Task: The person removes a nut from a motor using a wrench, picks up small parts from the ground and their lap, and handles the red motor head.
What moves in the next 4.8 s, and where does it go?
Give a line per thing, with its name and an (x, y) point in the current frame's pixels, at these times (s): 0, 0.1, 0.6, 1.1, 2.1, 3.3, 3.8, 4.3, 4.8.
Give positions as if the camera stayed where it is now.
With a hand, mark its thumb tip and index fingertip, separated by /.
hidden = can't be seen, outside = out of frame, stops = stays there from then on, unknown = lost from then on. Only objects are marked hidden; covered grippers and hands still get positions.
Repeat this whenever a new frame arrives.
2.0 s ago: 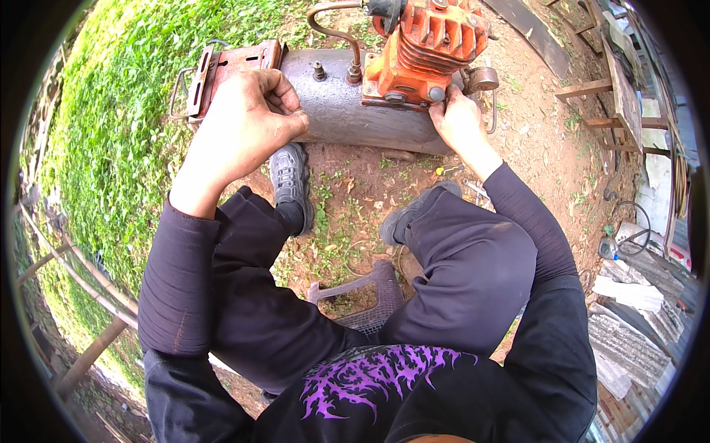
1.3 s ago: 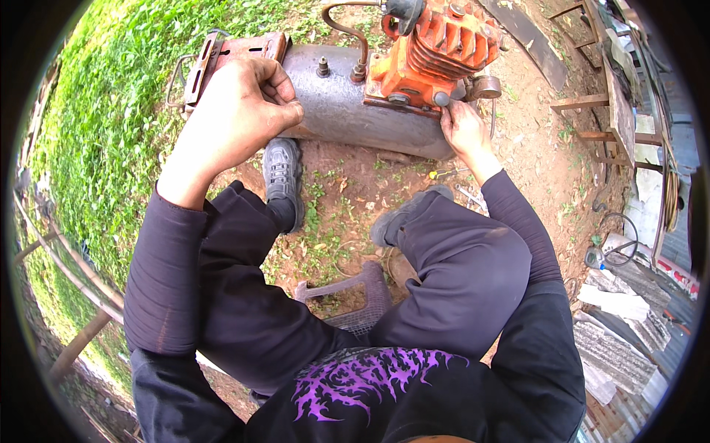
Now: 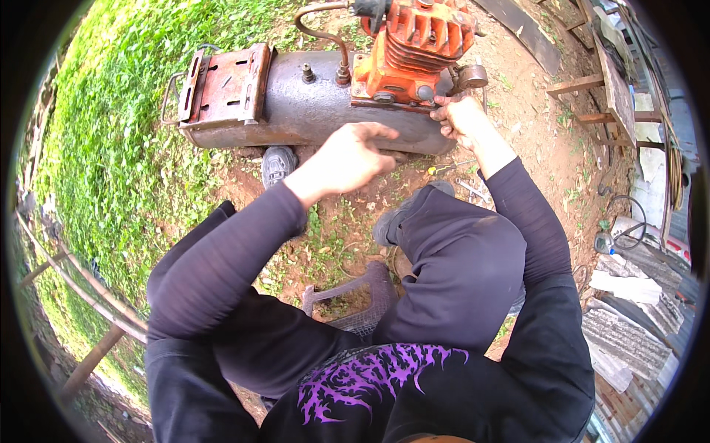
left hand: (383, 166)/(389, 142) (417, 156)/(417, 127) (433, 132)/(421, 107) (426, 120)/(431, 103) (422, 121)/(427, 105) (373, 194)/(377, 190) (294, 135)/(291, 131) (275, 112)/(271, 109) (276, 136)/(281, 126)
right hand: (433, 113)/(433, 103) (436, 113)/(434, 103) (442, 113)/(431, 101) (442, 113)/(431, 100) (442, 117)/(433, 104) (479, 135)/(474, 126) (479, 180)/(476, 180) (483, 210)/(481, 209) (468, 210)/(467, 215)

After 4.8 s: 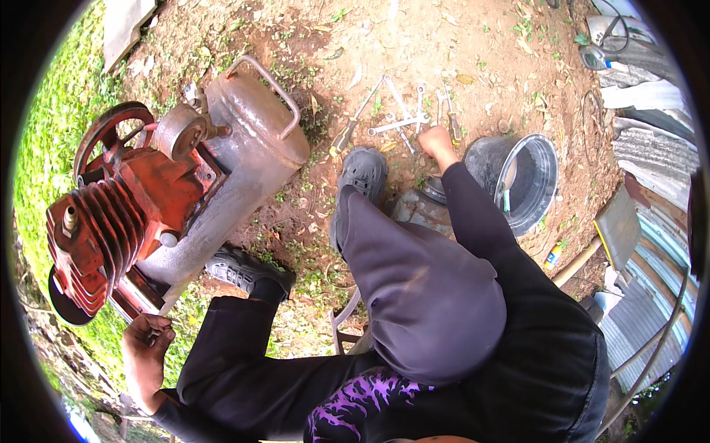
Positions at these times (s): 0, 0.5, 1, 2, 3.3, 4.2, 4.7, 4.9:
silver open-end wrench: (403, 135) (397, 137) (407, 143) (225, 322) (214, 275) (179, 257) (187, 268) (251, 273)
small metal nut: hidden hidden hidden (178, 208) (167, 216) (172, 216) (174, 224) (174, 223)
left hand: (173, 338)/(167, 330) (174, 340)/(167, 331) (174, 348)/(168, 341) (175, 214)/(177, 206) (163, 218)/(172, 217) (164, 227)/(174, 218) (168, 234)/(177, 227) (205, 265)/(216, 259)
right hand: (413, 134)/(415, 140) (407, 154)/(409, 149) (427, 154)/(422, 156) (275, 305)/(287, 288) (250, 267)/(252, 259) (202, 248)/(198, 256) (216, 252)/(214, 263) (280, 254)/(288, 250)

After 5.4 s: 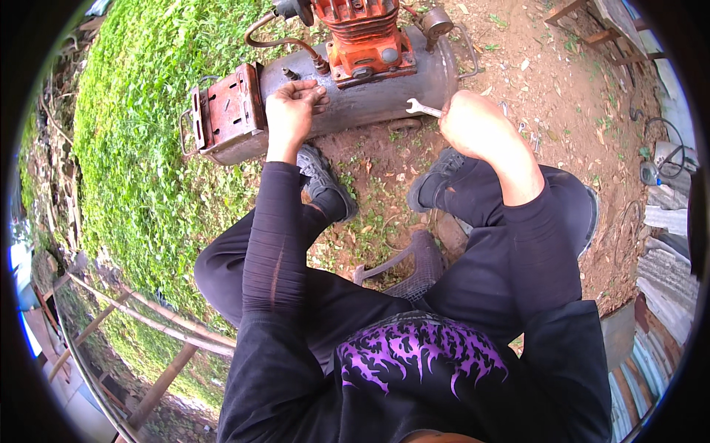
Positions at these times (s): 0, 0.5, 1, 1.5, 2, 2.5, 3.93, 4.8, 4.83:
silver open-end wrench: (429, 111) (417, 112) (404, 113) (413, 111) (422, 111) (424, 111) (429, 109) (462, 84) (465, 85)
left hand: (320, 89)/(315, 80) (339, 79)/(337, 70) (341, 79)/(335, 72) (341, 80)/(334, 71) (338, 76)/(332, 74) (337, 80)/(330, 77) (336, 78)/(334, 71) (339, 75)/(332, 76) (341, 75)/(333, 75)
right hand: (446, 124)/(455, 130) (435, 129)/(442, 132) (417, 133)/(430, 138) (431, 133)/(437, 135) (440, 135)/(448, 136) (440, 136)/(451, 138) (446, 133)/(457, 137) (481, 104)/(477, 103) (485, 101)/(482, 102)

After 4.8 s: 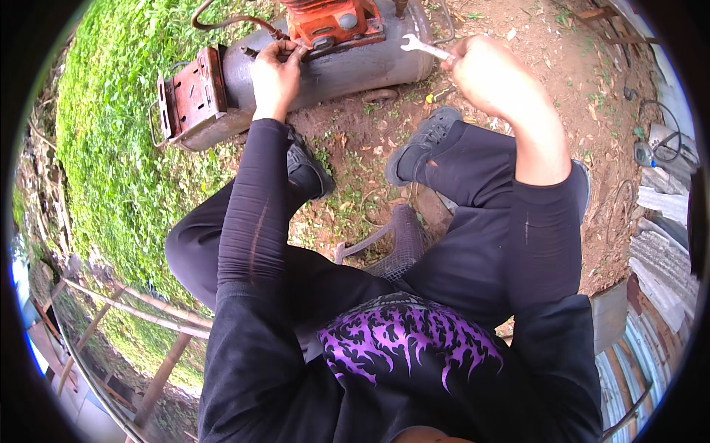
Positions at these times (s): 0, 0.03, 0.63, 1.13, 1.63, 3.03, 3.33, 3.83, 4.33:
silver open-end wrench: (432, 50) (435, 50) (444, 36) (448, 36) (440, 34) (454, 37) (445, 26) (448, 33) (443, 22)
left hand: (302, 51)/(295, 52) (303, 50)/(296, 52) (296, 45)/(291, 47) (296, 43)/(293, 50) (289, 43)/(285, 39) (380, 161)/(379, 159) (365, 147)/(362, 154) (370, 142)/(365, 139) (367, 135)/(363, 135)
right hand: (453, 70)/(450, 70) (458, 67)/(456, 68) (476, 49)/(481, 60) (478, 46)/(478, 55) (469, 45)/(472, 56) (475, 48)/(475, 54) (466, 35)/(464, 37) (473, 45)/(475, 52) (468, 38)/(474, 47)

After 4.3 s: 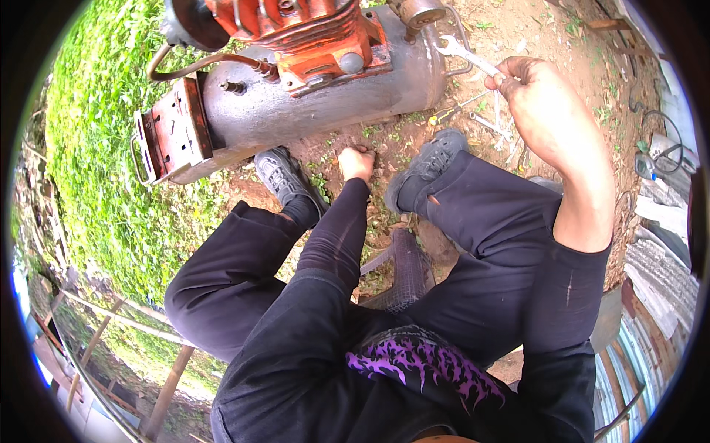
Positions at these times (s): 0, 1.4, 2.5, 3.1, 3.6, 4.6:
silver open-end wrench: (473, 59) (444, 73) (447, 68) (446, 67) stops
left hand: (368, 152)/(364, 151) (300, 76)/(293, 72) (292, 80)/(287, 73) (296, 81)/(295, 71) stops
right hand: (502, 86)/(505, 92) (489, 94)/(477, 93) (488, 92)/(478, 93) (479, 88)/(478, 93) (490, 91)/(478, 89) (476, 86)/(476, 90)

